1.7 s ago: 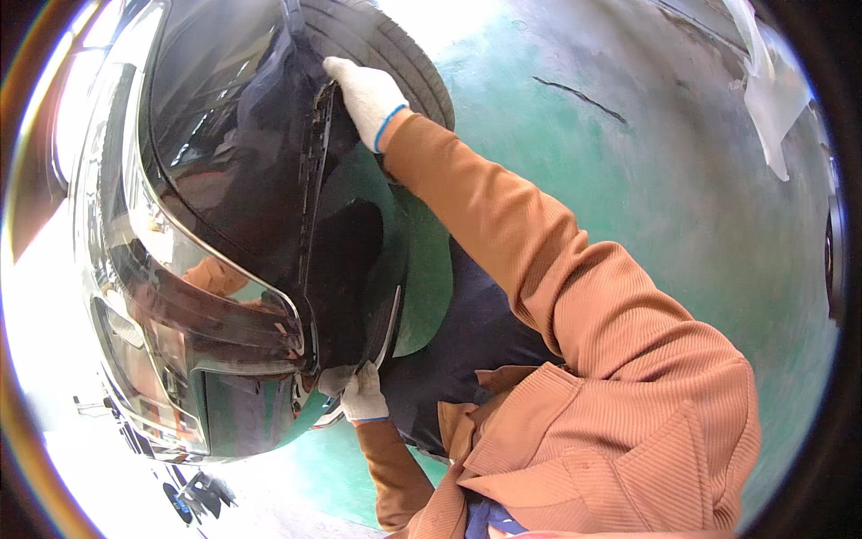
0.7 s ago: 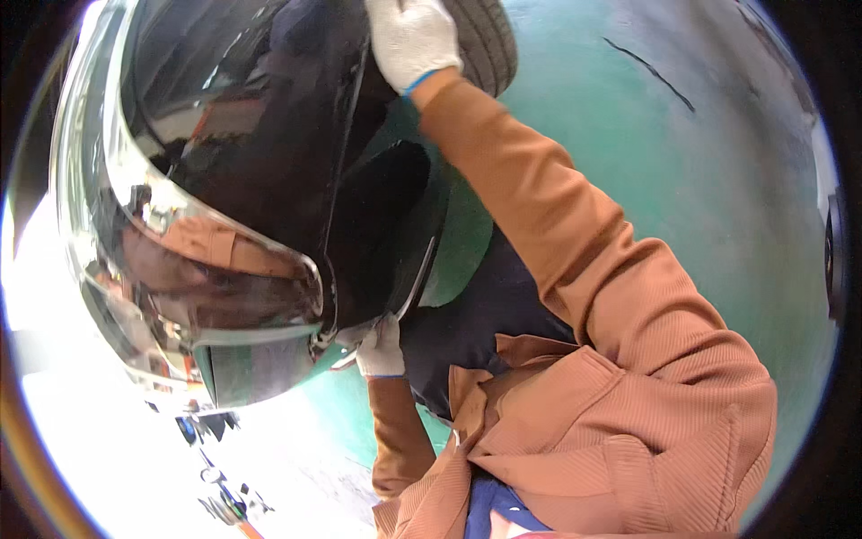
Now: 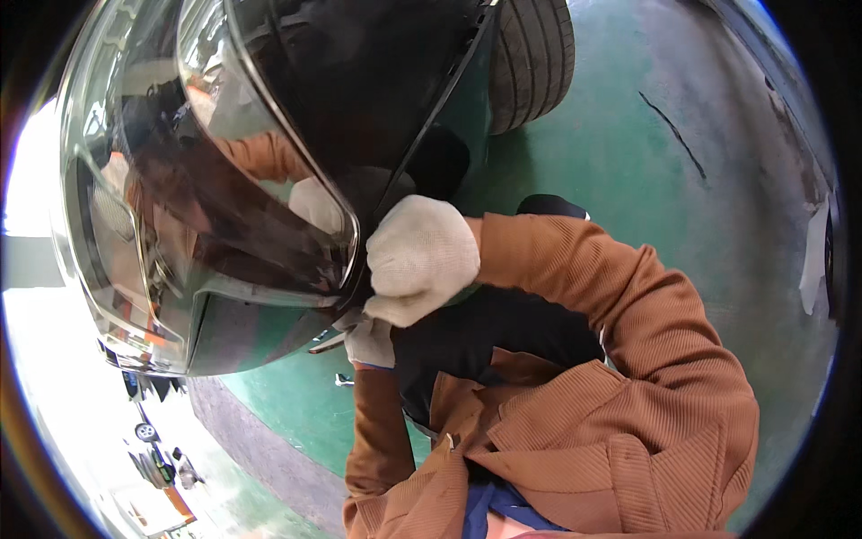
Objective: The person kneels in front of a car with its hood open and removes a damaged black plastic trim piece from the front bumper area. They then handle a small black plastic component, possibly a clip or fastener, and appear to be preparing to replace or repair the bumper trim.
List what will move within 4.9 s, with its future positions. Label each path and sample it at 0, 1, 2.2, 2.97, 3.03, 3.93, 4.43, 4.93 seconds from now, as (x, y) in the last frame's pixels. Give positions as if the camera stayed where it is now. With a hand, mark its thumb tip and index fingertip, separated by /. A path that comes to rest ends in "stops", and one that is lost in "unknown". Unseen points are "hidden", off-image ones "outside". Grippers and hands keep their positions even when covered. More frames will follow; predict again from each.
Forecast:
glossy black front bumper cover: (411, 195) (419, 203) (412, 212) (438, 207) (437, 206) (426, 205) (438, 188) (418, 203)
right hand: (378, 325)/(397, 302) (381, 370)/(392, 342) (458, 193)/(457, 196) (601, 129)/(572, 164) (620, 175)/(584, 198) (559, 157)/(547, 200) (560, 21)/(554, 75) (705, 29)/(678, 73)

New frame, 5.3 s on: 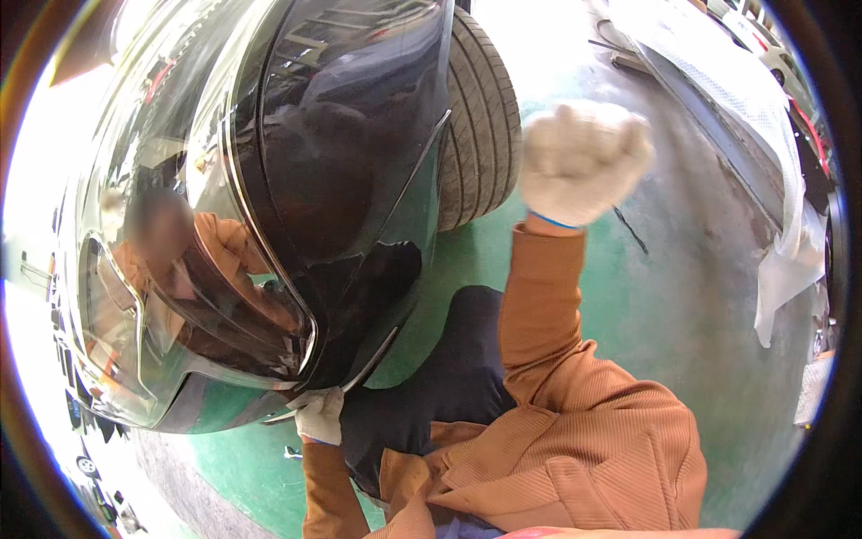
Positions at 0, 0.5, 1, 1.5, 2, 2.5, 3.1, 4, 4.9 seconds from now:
glossy black front bumper cover: (377, 290) (381, 289) (387, 291) (374, 297) (376, 290) (377, 290) (395, 293) (382, 316) (378, 281)
right hand: (626, 116)/(597, 165) (645, 143)/(611, 184) (567, 130)/(542, 182) (530, 113)/(514, 171) (586, 124)/(562, 172) (645, 130)/(619, 175) (641, 143)/(623, 174) (409, 213)/(430, 164) (436, 160)/(433, 130)

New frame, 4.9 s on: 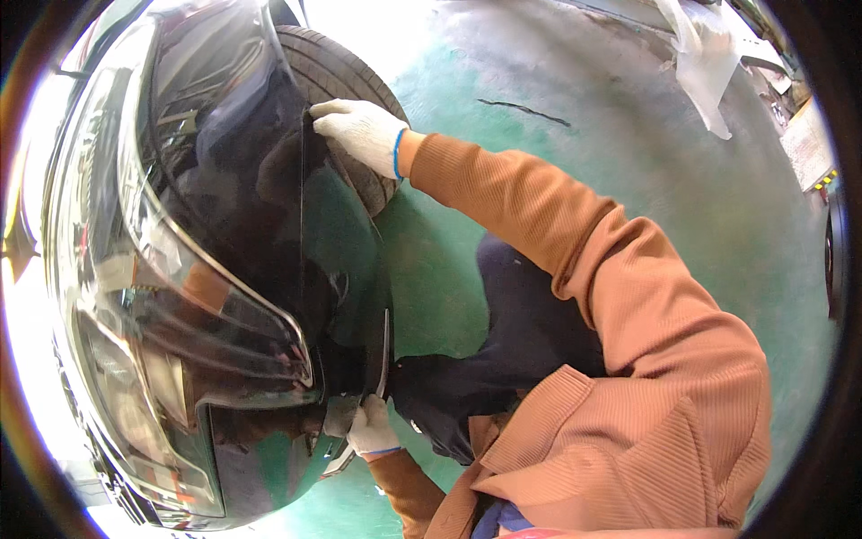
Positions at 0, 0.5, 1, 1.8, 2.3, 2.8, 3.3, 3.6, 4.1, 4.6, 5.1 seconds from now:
glossy black front bumper cover: (343, 276) (300, 300) (277, 258) (279, 253) (280, 246) (277, 245) (282, 254) (286, 259) (289, 265) (292, 258) (299, 259)
left hand: (356, 411)/(360, 403) (328, 446)/(323, 435) (269, 329)/(279, 338) (256, 314)/(274, 324) (252, 310)/(267, 323) (255, 317)/(271, 329) (254, 302)/(274, 317) (257, 297)/(278, 312) (274, 299)/(290, 312) (281, 308)/(290, 313) (287, 317)/(294, 324)
right hand: (323, 141)/(309, 121) (255, 172)/(267, 163) (241, 189)/(255, 173) (244, 187)/(253, 183) (236, 167)/(245, 171) (245, 178)/(251, 176) (261, 206)/(258, 198) (263, 215)/(252, 210) (271, 186)/(257, 203) (297, 191)/(271, 207) (307, 198)/(284, 216)

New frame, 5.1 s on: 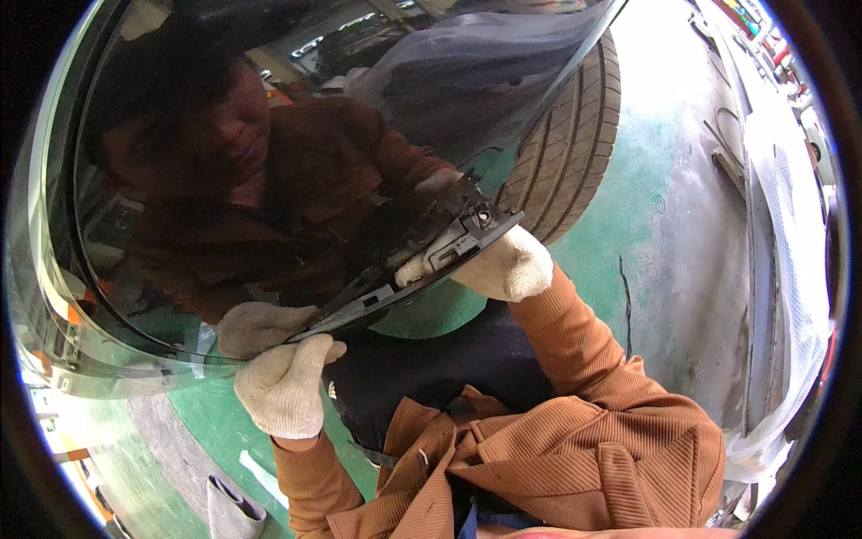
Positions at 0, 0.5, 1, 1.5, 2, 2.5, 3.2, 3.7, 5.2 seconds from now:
glossy black front bumper cover: (397, 303) (404, 294) (409, 266) (412, 289) (430, 292) (433, 286) (402, 276) (396, 282) (410, 301)
left hand: (319, 340)/(319, 346) (361, 365)/(329, 308) (376, 327)/(336, 274) (371, 342)/(336, 293) (402, 337)/(381, 288) (403, 334)/(391, 281) (347, 345)/(293, 270) (351, 336)/(315, 269) (379, 358)/(369, 288)
right hand: (484, 254)/(438, 219) (444, 269)/(404, 228) (438, 286)/(397, 254) (457, 302)/(406, 240) (519, 305)/(448, 229) (506, 288)/(422, 223) (434, 302)/(381, 230) (434, 294)/(390, 231) (432, 294)/(413, 255)

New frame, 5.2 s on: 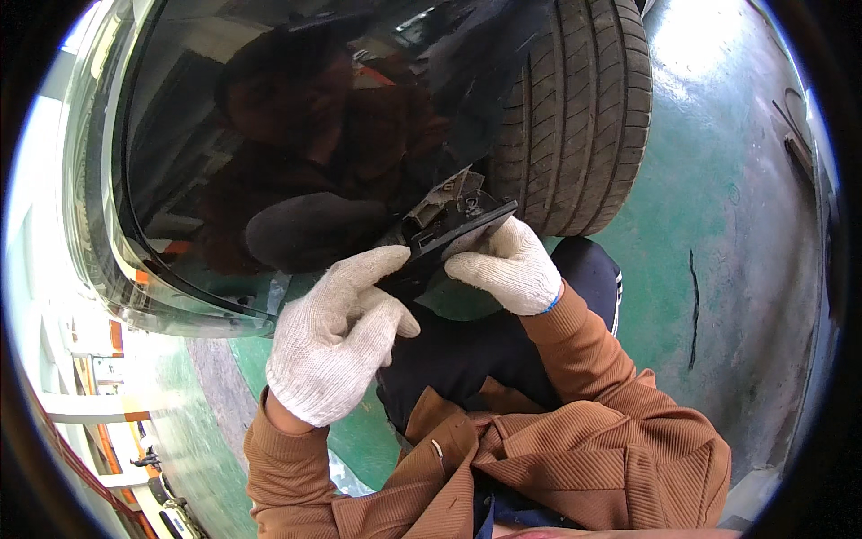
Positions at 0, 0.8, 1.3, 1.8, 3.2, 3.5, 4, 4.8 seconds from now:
glossy black front bumper cover: (424, 267) (416, 271) (398, 282) (446, 262) (437, 267) (437, 267) (432, 259) (431, 270)
left hand: (384, 306)/(387, 253) (386, 307)/(384, 256) (374, 297)/(370, 271) (405, 262)/(417, 249) (405, 296)/(409, 252) (410, 296)/(400, 254) (390, 315)/(359, 254) (371, 309)/(365, 282)
right hand: (448, 264)/(438, 232) (442, 264)/(424, 229) (419, 286)/(411, 259) (464, 246)/(462, 222) (459, 259)/(450, 220) (457, 260)/(442, 225) (469, 275)/(423, 238) (469, 252)/(444, 214)

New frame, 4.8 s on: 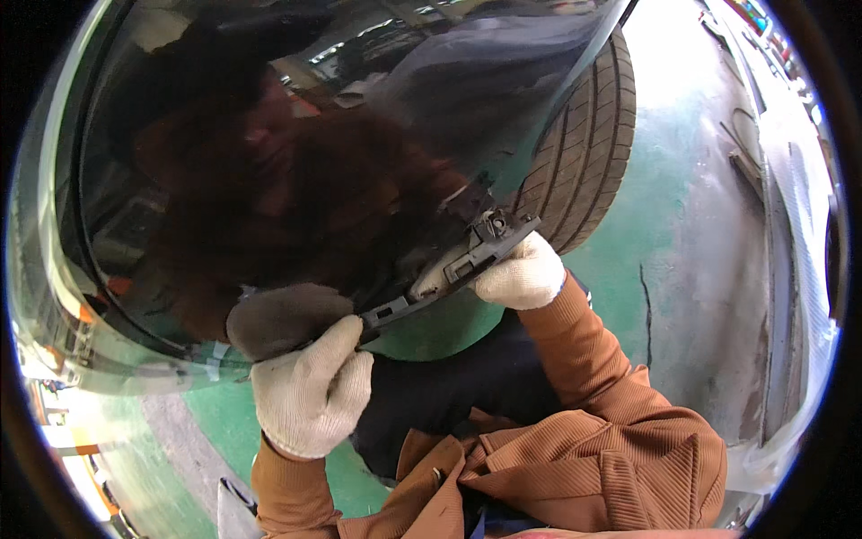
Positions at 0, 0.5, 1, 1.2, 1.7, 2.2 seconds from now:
glossy black front bumper cover: (424, 307) (425, 303) (392, 313) (376, 322) (369, 316) (428, 309)
left hand: (353, 355)/(346, 324) (370, 354)/(362, 319) (364, 363)/(340, 325) (313, 382)/(284, 359) (284, 362)/(282, 363) (310, 399)/(314, 399)
right hand: (467, 285)/(436, 243) (481, 291)/(444, 227) (505, 254)/(485, 197) (514, 247)/(491, 199) (525, 228)/(508, 207) (515, 271)/(504, 264)

